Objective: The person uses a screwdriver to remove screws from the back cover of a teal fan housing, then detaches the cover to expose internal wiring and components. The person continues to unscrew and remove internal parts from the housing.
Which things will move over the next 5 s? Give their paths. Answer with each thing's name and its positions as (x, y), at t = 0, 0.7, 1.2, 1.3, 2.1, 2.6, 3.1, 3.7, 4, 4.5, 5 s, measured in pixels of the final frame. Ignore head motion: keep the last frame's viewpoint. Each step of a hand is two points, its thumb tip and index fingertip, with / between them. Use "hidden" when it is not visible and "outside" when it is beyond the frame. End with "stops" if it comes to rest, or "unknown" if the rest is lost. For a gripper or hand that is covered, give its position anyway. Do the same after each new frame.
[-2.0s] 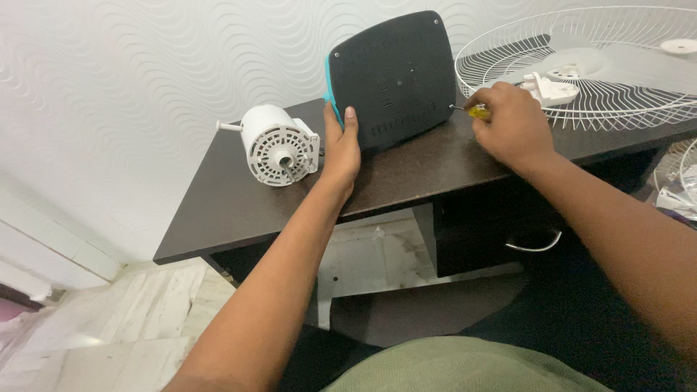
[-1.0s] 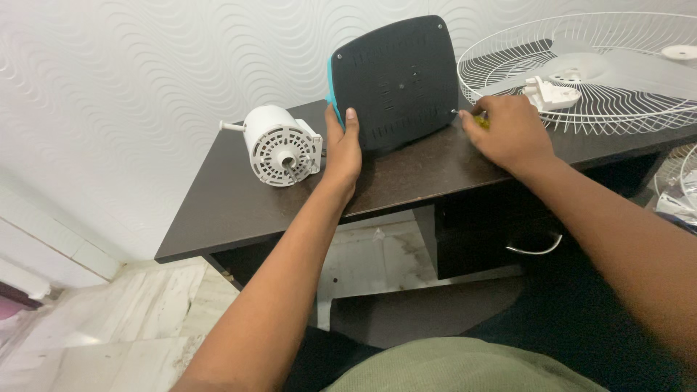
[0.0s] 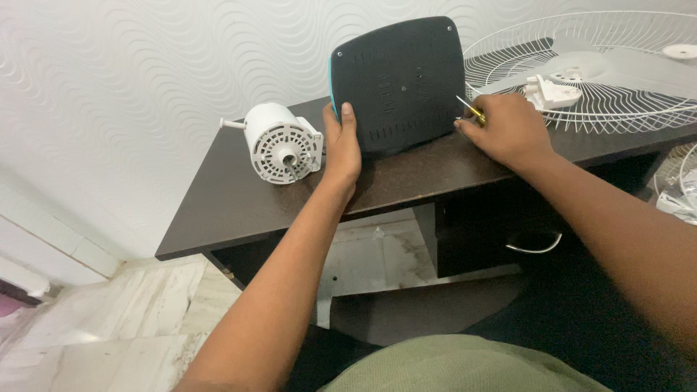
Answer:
yellow-handled screwdriver: (475, 112) (469, 113) (472, 113) (472, 113) (484, 105) (476, 112) (474, 111) (493, 81) (523, 23) (503, 70) (495, 83)
left hand: (346, 104)/(341, 103) (345, 103)/(344, 100) (346, 103)/(344, 99) (346, 104)/(345, 98) (358, 105)/(319, 88) (373, 111)/(322, 78) (365, 110)/(323, 80) (352, 105)/(319, 77) stops
right hand: (457, 126)/(473, 118) (464, 129)/(470, 123) (462, 126)/(476, 122) (461, 126)/(475, 115) (474, 110)/(483, 99) (465, 124)/(470, 117) (475, 123)/(479, 122) (475, 88)/(474, 84) (501, 48)/(504, 44) (506, 91)/(504, 81) (503, 94)/(498, 80)

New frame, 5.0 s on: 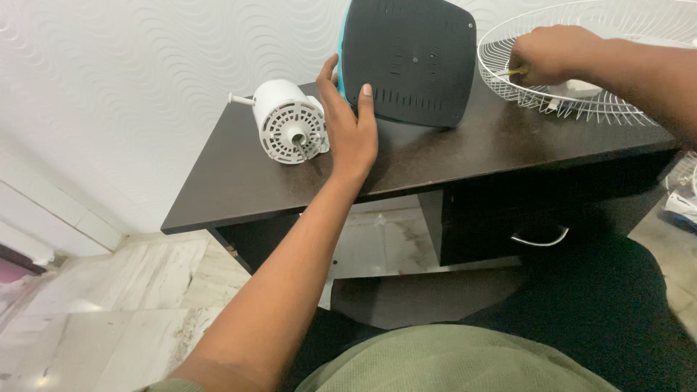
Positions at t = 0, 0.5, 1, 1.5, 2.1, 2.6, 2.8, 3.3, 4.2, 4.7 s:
teal fan housing with black cover: (408, 60) (408, 59) (393, 66) (387, 51) (382, 66) stops
yellow-handled screwdriver: (514, 72) (520, 49) (476, 69) (460, 91) (473, 96) (475, 100) stops
small silver screw: (470, 25) (470, 25) (470, 25) (470, 25) (470, 25) (470, 25) (445, 96) stops
left hand: (366, 86)/(333, 55) (364, 85)/(332, 55) (346, 46)/(316, 18) (399, 70)/(332, 47) (365, 68)/(339, 67) (384, 77)/(348, 76) (388, 79)/(351, 75) (393, 81)/(357, 74) stops
right hand: (522, 83)/(518, 69) (519, 68)/(518, 53) (452, 89)/(457, 55) (443, 96)/(444, 90) (466, 98)/(467, 88) (464, 100)/(465, 93) (463, 100)/(464, 96) (462, 97)/(473, 101) (456, 103)/(467, 98) (456, 107)/(465, 99)

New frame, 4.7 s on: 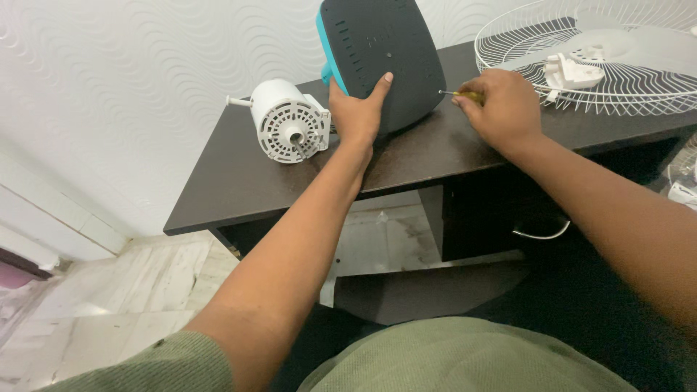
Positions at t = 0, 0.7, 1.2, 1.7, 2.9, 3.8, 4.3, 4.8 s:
right hand: (454, 100)/(462, 92) (453, 93)/(465, 91) (467, 94)/(458, 86) (457, 91)/(468, 87) (462, 98)/(467, 90) stops

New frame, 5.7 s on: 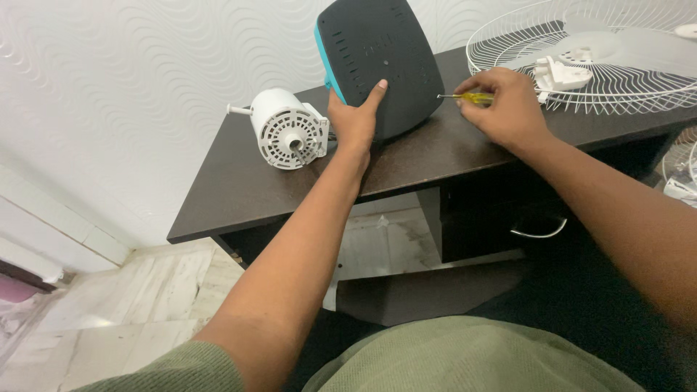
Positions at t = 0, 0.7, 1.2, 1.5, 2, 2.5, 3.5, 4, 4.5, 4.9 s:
teal fan housing with black cover: (380, 65) (381, 67) (381, 64) (381, 63) (382, 63) (382, 62) (394, 66) (397, 64) stops
yellow-handled screwdriver: (470, 97) (475, 99) (478, 97) (468, 97) (480, 97) (468, 97) (472, 93) (466, 94) (463, 98) (459, 105)
left hand: (384, 84)/(359, 75) (385, 85)/(361, 76) (385, 84)/(359, 74) (386, 84)/(359, 76) (386, 84)/(361, 74) (386, 83)/(359, 75) (365, 72)/(371, 73) stops
right hand: (461, 101)/(464, 92) (463, 97)/(470, 95) (462, 100)/(465, 96) (466, 94)/(472, 96) (467, 98)/(471, 96) (466, 95)/(472, 98) (453, 112)/(472, 105) (452, 114)/(467, 108) (460, 116)/(463, 109) (454, 118)/(462, 105)

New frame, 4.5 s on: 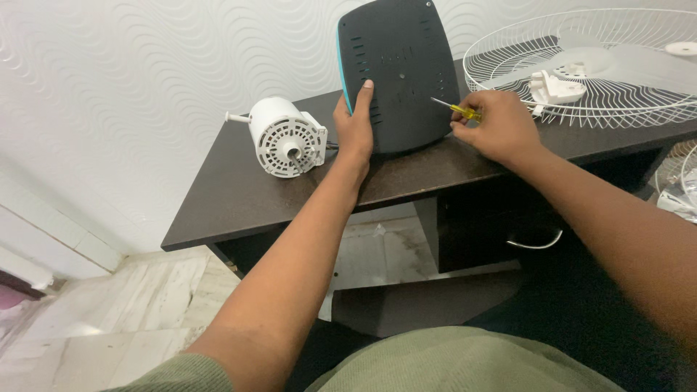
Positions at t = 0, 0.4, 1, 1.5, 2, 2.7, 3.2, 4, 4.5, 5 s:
yellow-handled screwdriver: (460, 110) (455, 116) (457, 112) (462, 111) (515, 39) (497, 69) (493, 76) (490, 11) (439, 17) (433, 69)
left hand: (367, 82)/(374, 85) (369, 82)/(372, 86) (368, 82)/(373, 85) (367, 82)/(371, 87) (365, 81)/(370, 86) (364, 83)/(370, 87) (365, 81)/(365, 83) (377, 96)/(331, 64) (370, 98)/(318, 49) (373, 95)/(313, 83)
right hand: (456, 127)/(459, 120) (451, 129)/(459, 116) (456, 121)/(456, 113) (459, 124)/(460, 115) (500, 59)/(499, 54) (503, 90)/(501, 81) (504, 94)/(501, 77) (472, 27)/(487, 17) (422, 67)/(428, 2) (421, 83)/(454, 34)

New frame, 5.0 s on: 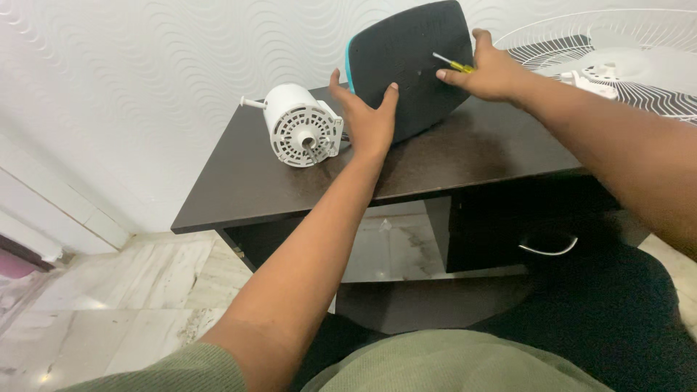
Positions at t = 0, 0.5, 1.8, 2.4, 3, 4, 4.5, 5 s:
teal fan housing with black cover: (409, 72) (422, 61) (423, 51) stops
yellow-handled screwdriver: (456, 65) (466, 85) (454, 121) (458, 120) (448, 127) (443, 129) (447, 129) (450, 130)
left hand: (394, 89)/(334, 73) (411, 94)/(351, 70) (422, 70)/(404, 69) (427, 74)/(399, 75) (422, 76)/(393, 74) stops
right hand: (443, 79)/(481, 30) (453, 92)/(493, 60) (448, 119)/(443, 120) (452, 120)/(447, 119) (436, 132)/(449, 132) (433, 137)/(441, 127) (432, 130)/(445, 120) (438, 129)/(449, 131)

